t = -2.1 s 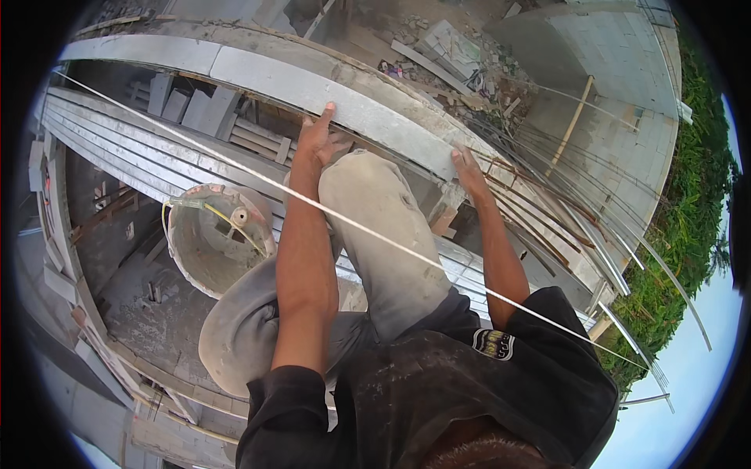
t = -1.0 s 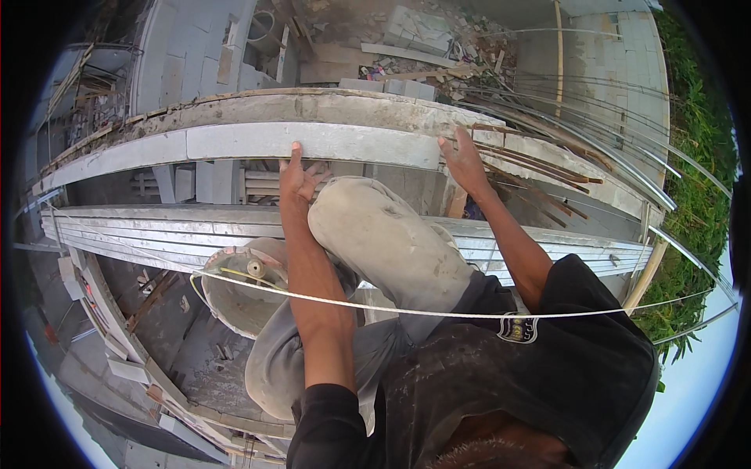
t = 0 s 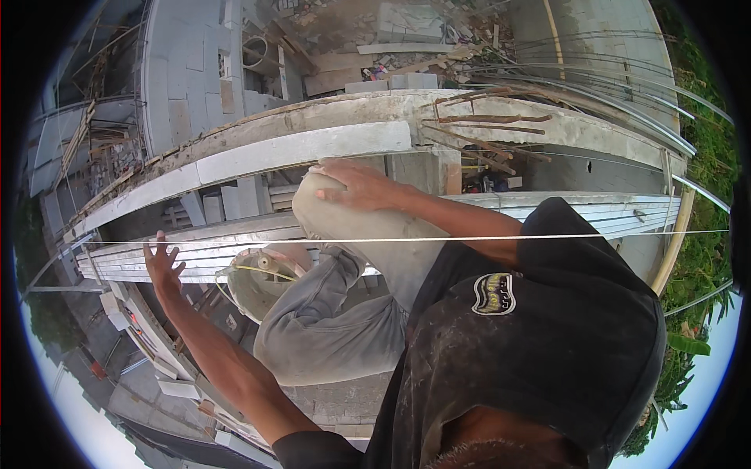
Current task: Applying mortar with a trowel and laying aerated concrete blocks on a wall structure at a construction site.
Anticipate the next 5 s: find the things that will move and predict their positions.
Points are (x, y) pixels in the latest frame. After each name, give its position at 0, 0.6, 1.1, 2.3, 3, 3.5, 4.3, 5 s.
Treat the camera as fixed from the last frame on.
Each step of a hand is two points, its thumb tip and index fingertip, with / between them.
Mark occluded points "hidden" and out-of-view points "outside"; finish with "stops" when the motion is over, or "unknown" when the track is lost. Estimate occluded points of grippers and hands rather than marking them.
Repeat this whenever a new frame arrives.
left hand: (159, 231)/(146, 241) (241, 330)/(235, 313) (268, 321)/(258, 302) (405, 420)/(419, 392) (250, 450)/(254, 409) (395, 439)/(399, 423) (377, 440)/(381, 425) (347, 455)/(356, 445)
right hand: (324, 196)/(318, 170) (354, 176)/(352, 164) (347, 223)/(323, 206) (568, 261)/(552, 208) (449, 274)/(411, 216) (542, 146)/(504, 100) (539, 152)/(510, 103) (362, 163)/(330, 97)

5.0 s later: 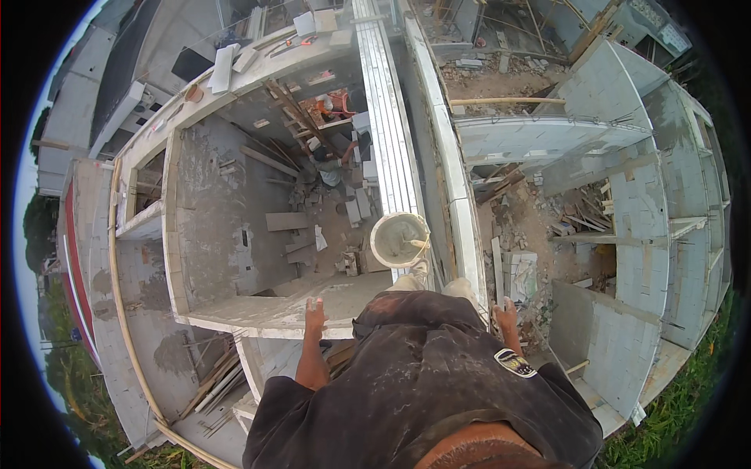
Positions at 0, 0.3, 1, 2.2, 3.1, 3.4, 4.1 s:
left hand: (320, 299)/(308, 299) (305, 305)/(294, 307) (283, 97)/(267, 105) (300, 43)/(286, 53) (338, 2)/(335, 13) outside/(336, 3) outside
right hand: (496, 306)/(506, 296) (487, 286)/(498, 276) (490, 193)/(496, 183) (453, 61)/(462, 59) outside outside outside

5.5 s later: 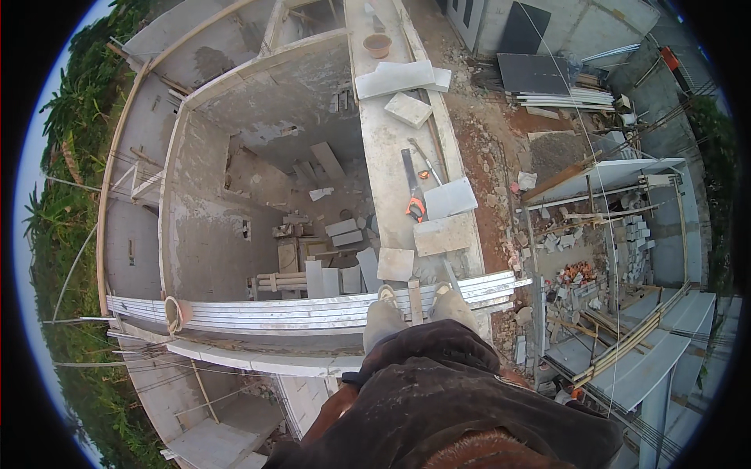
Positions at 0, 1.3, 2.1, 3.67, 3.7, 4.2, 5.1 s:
left hand: (373, 384)/(378, 381) (344, 380)/(362, 385) (300, 359)/(305, 363) (304, 216)/(293, 222) (296, 200)/(284, 205) (304, 70)/(292, 75) (267, 15)/(254, 22)
right hand: (491, 372)/(487, 367) (488, 342)/(485, 334) (481, 328)/(484, 315) (444, 157)/(447, 157) (445, 162)/(449, 162) (452, 121)/(456, 122) (434, 96)/(434, 102)

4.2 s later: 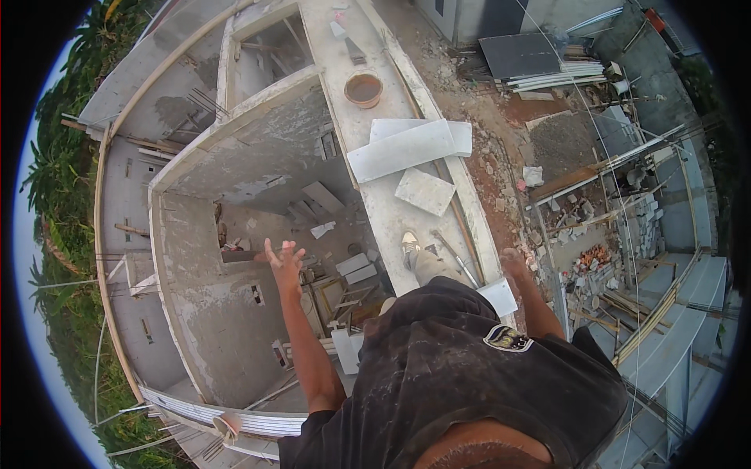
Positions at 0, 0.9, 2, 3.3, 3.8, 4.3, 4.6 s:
left hand: (285, 243)/(269, 240) (192, 122)/(179, 135) (323, 130)/(315, 147) (271, 3)/(264, 11) outside/(291, 6) outside outside
right hand: (500, 253)/(503, 247) (468, 196)/(467, 200) outside/(377, 4) outside outside outside outside

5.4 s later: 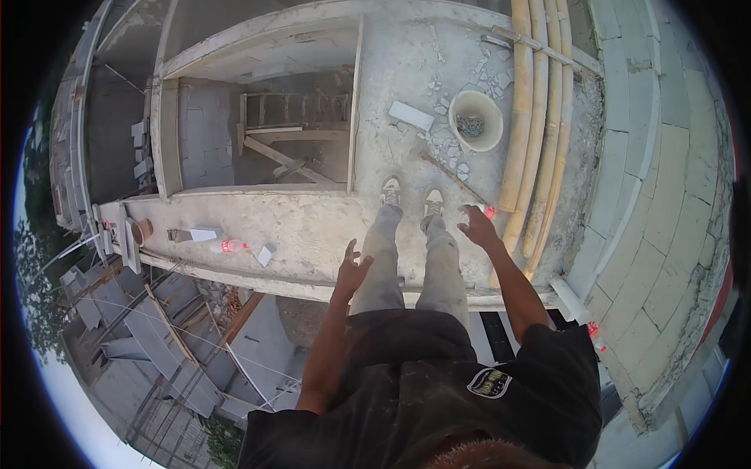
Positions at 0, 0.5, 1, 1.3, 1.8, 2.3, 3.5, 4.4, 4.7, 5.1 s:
small rectangular light grey aerated concrete block: (411, 115) (411, 115) (410, 113) (421, 90) (400, 178) (325, 333) (196, 365) (113, 286) (106, 253) (109, 245)
left hand: (373, 255)/(353, 240) (380, 299)/(356, 284) (398, 298)/(369, 291) (402, 285)/(378, 277) (378, 239)/(374, 217) (351, 326)/(308, 325) (209, 385)/(209, 370) (144, 307)/(154, 304) (175, 310)/(189, 312) (134, 287)/(148, 287)
right hand: (459, 227)/(461, 208) (428, 134)/(432, 120) (418, 127)/(424, 107) (429, 106)/(440, 85) (422, 170)/(403, 163) (334, 276)/(343, 307) (180, 285)/(172, 268) (114, 283)/(122, 266) (108, 252)/(109, 236) (110, 243)/(110, 231)

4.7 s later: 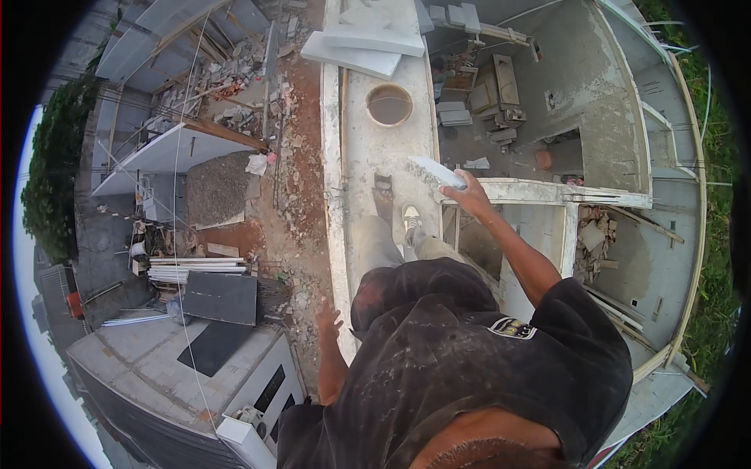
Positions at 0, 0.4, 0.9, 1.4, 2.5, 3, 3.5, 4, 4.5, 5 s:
small rectangular light grey aerated concrete block: (438, 174) (413, 97) (391, 111) (401, 130) (345, 79) (239, 61) (270, 100) (299, 34) (323, 35) outside
left hand: (324, 298)/(319, 304) (336, 184)/(330, 197) (359, 183)/(351, 172) (359, 172)/(349, 165) (339, 83)/(332, 98) (256, 58)/(225, 64) (283, 105)/(255, 103) (316, 36)/(287, 37) (341, 33)/(318, 42) outside
right hand: (442, 191)/(457, 172) (416, 105)/(433, 96) (392, 119)/(403, 110) (397, 136)/(408, 123) (348, 85)/(354, 79) (384, 72)/(378, 56) (489, 149)/(490, 139) (503, 61)/(509, 55) unknown

